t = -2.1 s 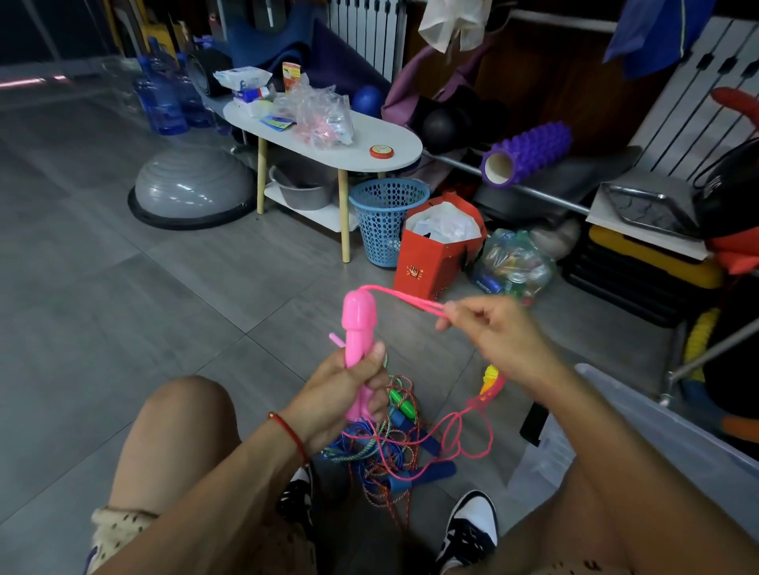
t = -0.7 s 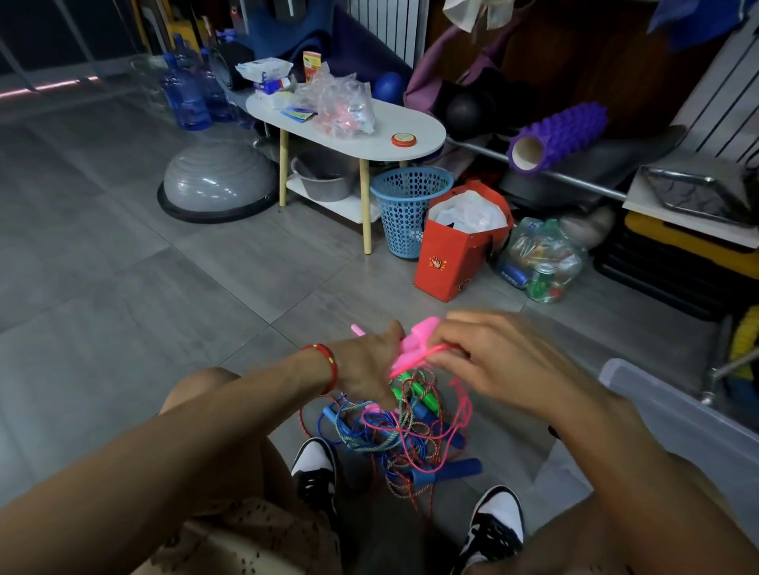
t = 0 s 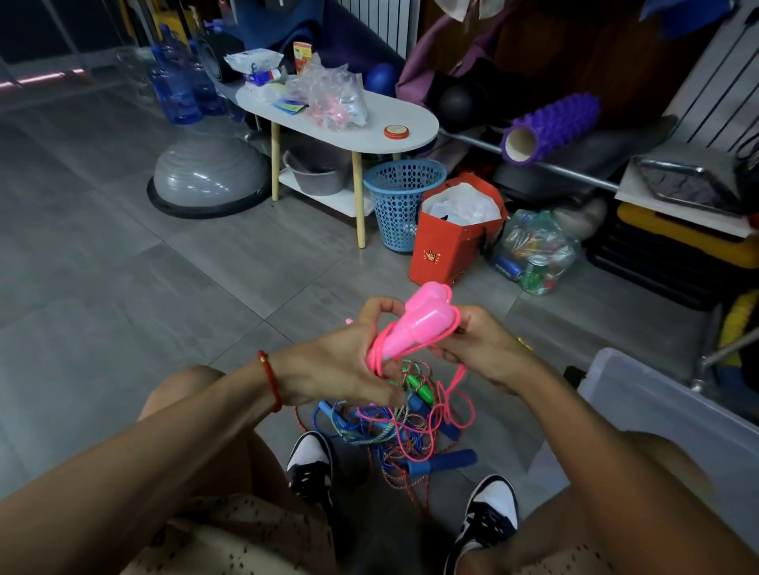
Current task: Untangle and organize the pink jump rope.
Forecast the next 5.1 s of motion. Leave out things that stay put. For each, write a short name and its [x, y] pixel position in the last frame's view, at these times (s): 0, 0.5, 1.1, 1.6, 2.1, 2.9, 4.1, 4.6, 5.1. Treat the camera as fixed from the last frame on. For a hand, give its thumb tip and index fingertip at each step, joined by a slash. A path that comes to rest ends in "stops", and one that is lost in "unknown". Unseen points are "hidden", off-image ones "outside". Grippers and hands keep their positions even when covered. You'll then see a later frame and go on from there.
pink jump rope: [403, 334] [410, 342] [393, 329] [420, 383] [407, 327] [392, 353] [387, 341] [380, 349] [418, 373]
left hand: [399, 400]/[413, 326] [397, 383]/[414, 314] [367, 364]/[380, 309] [416, 440]/[411, 349] [381, 383]/[404, 312] [388, 397]/[389, 326] [366, 276]/[365, 316] [398, 270]/[386, 341] [393, 285]/[415, 360]
right hand: [422, 343]/[412, 339] [423, 338]/[422, 335] [395, 366]/[400, 366] [411, 345]/[424, 349] [410, 337]/[418, 361] [397, 339]/[402, 342] [393, 388]/[388, 381] [394, 360]/[400, 347] [405, 342]/[424, 323]

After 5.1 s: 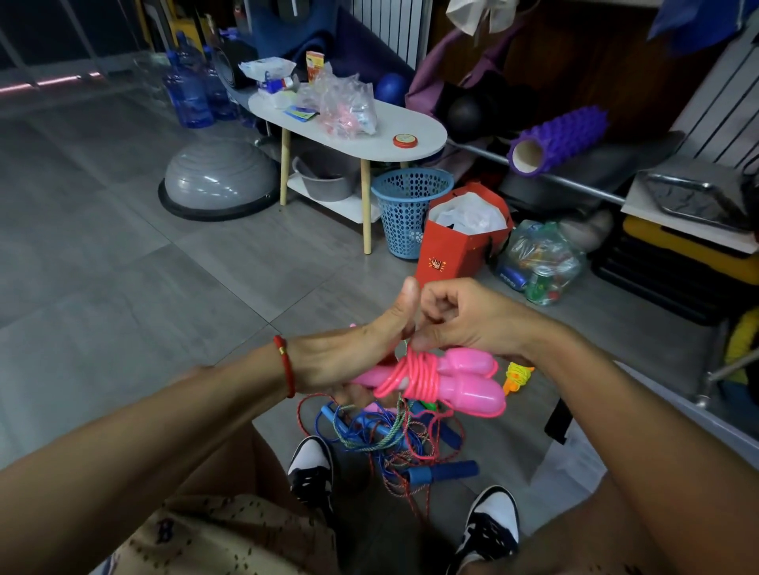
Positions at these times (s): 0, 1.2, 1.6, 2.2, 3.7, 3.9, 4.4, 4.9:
pink jump rope: [425, 379] [414, 372] [409, 368] [411, 365] [385, 317] [383, 335] [428, 427] [415, 325]
right hand: [414, 348]/[432, 330] [402, 384]/[404, 345] [414, 375]/[399, 336] [422, 388]/[425, 369] [418, 377]/[432, 408] [420, 394]/[421, 387] [448, 377]/[451, 374] [428, 380]/[425, 403]

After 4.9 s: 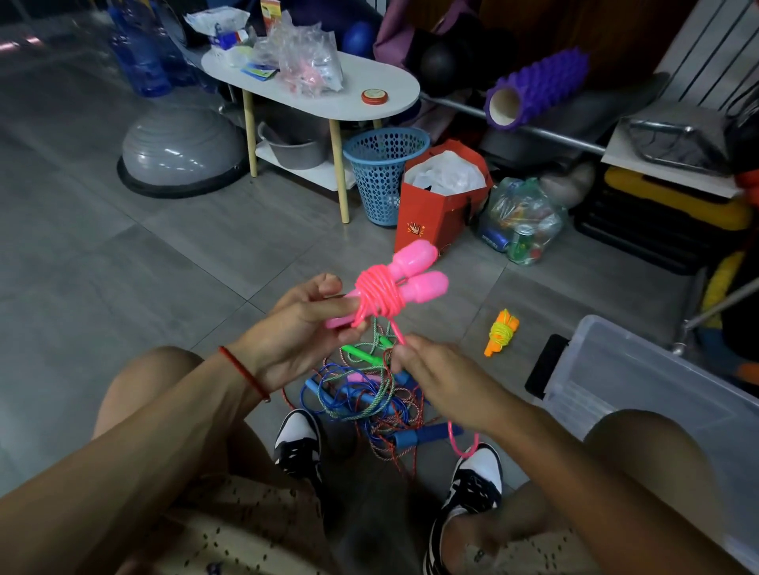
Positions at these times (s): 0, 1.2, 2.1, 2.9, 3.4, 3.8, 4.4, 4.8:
pink jump rope: [379, 292] [387, 304] [382, 288] [381, 326] [367, 329] [368, 327] [366, 321] [367, 319]
left hand: [364, 310]/[329, 292] [377, 324]/[350, 325] [380, 308]/[381, 300] [405, 343]/[403, 336] [387, 311]/[381, 310] [388, 312]/[374, 305] [392, 306]/[368, 297] [394, 304]/[371, 299]
right hand: [397, 348]/[396, 371] [403, 330]/[388, 330] [382, 324]/[397, 313] [428, 344]/[410, 345] [395, 338]/[395, 339] [396, 335]/[394, 331] [398, 329]/[394, 327] [397, 327]/[400, 324]

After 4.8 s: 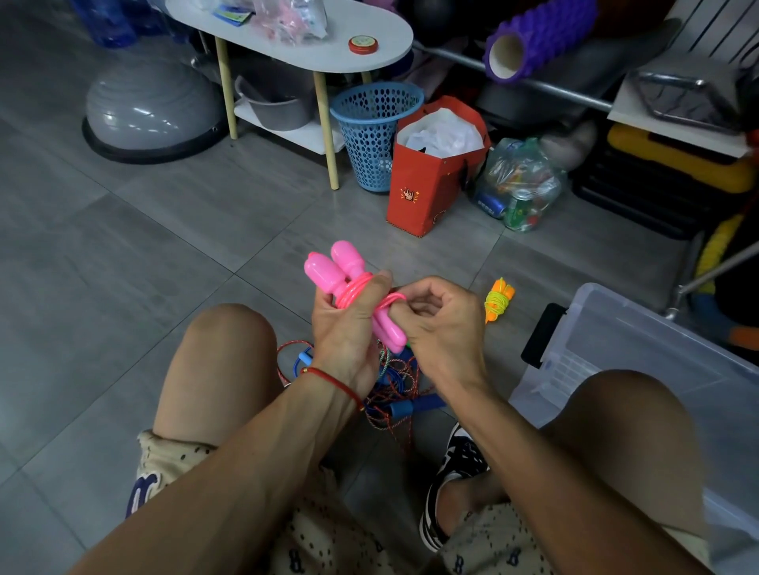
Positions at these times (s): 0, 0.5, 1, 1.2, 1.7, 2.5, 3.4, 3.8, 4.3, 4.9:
pink jump rope: [359, 294] [368, 295] [379, 302] [378, 302] [373, 303] [383, 318] [361, 289] [362, 295] [377, 308] [377, 306]
left hand: [388, 277]/[363, 272] [379, 268]/[376, 286] [394, 269]/[400, 283] [393, 271]/[394, 285] [387, 271]/[394, 285] [399, 285]/[406, 298] [378, 274]/[365, 274] [380, 279]/[375, 282] [390, 276]/[389, 280] [390, 273]/[399, 297]
right hand: [392, 303]/[395, 300] [393, 305]/[409, 289] [403, 301]/[408, 285] [403, 302]/[405, 293] [396, 299]/[392, 283] [402, 312]/[396, 313] [391, 299]/[390, 281] [393, 303]/[393, 288] [396, 323]/[393, 317] [400, 306]/[399, 307]

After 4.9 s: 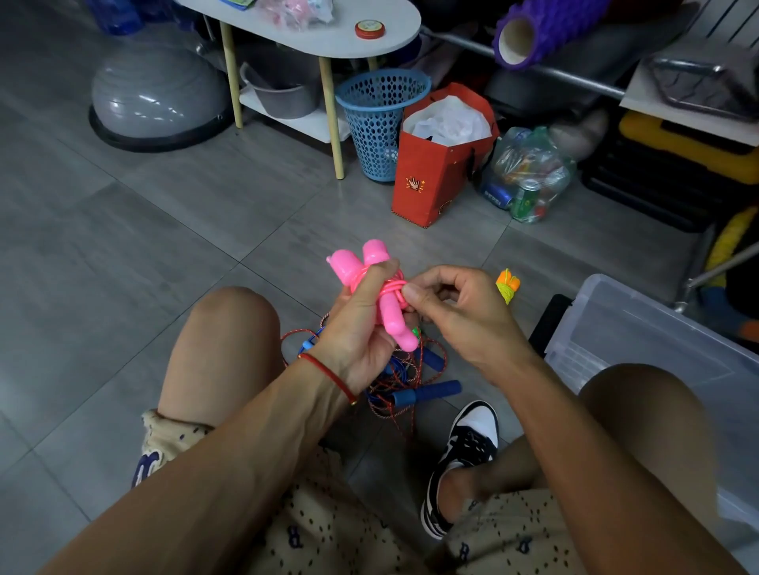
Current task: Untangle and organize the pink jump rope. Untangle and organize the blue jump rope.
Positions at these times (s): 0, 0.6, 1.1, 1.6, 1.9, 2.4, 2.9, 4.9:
pink jump rope: [382, 290] [373, 290] [355, 274] [369, 284] [376, 286] [373, 278] [433, 271] [480, 282]
left hand: [394, 257]/[404, 283] [377, 259]/[393, 262] [365, 240]/[368, 256] [386, 255]/[380, 268] [387, 258]/[394, 278] [386, 243]/[388, 261] [463, 284]/[453, 266] unknown
right hand: [404, 290]/[404, 291] [393, 294]/[391, 284] [418, 289]/[411, 296] [393, 304]/[394, 282] [396, 290]/[397, 281] [406, 304]/[406, 303] [461, 300]/[455, 304] [482, 304]/[481, 307]

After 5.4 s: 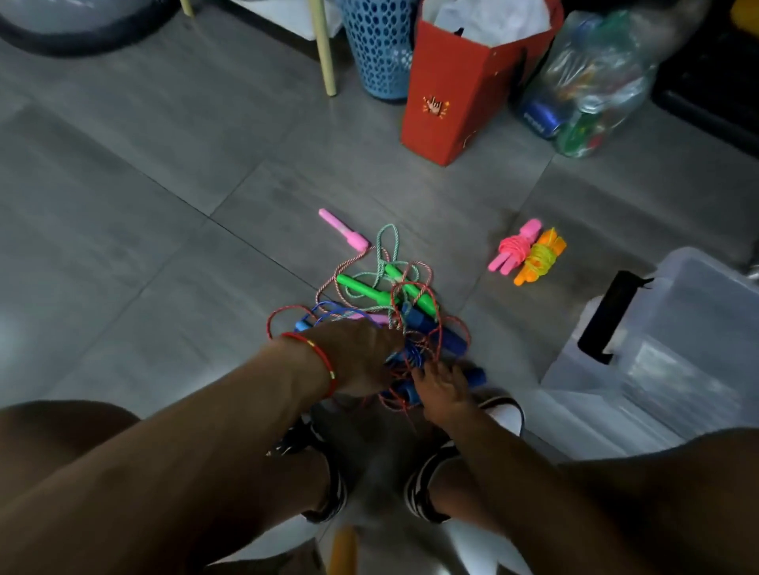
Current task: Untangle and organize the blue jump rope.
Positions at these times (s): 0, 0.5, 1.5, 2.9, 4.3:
blue-handled jump rope with red cord: [441, 382] [456, 301] [573, 341] [544, 319] [530, 324]
tangle of green and blue jump ropes: [379, 311] [379, 311] [379, 311] [365, 342] [388, 322]
right hand: [426, 404]/[419, 375] [452, 325]/[454, 309] [483, 325]/[508, 315] [458, 327]/[456, 299] [455, 344]/[481, 331]

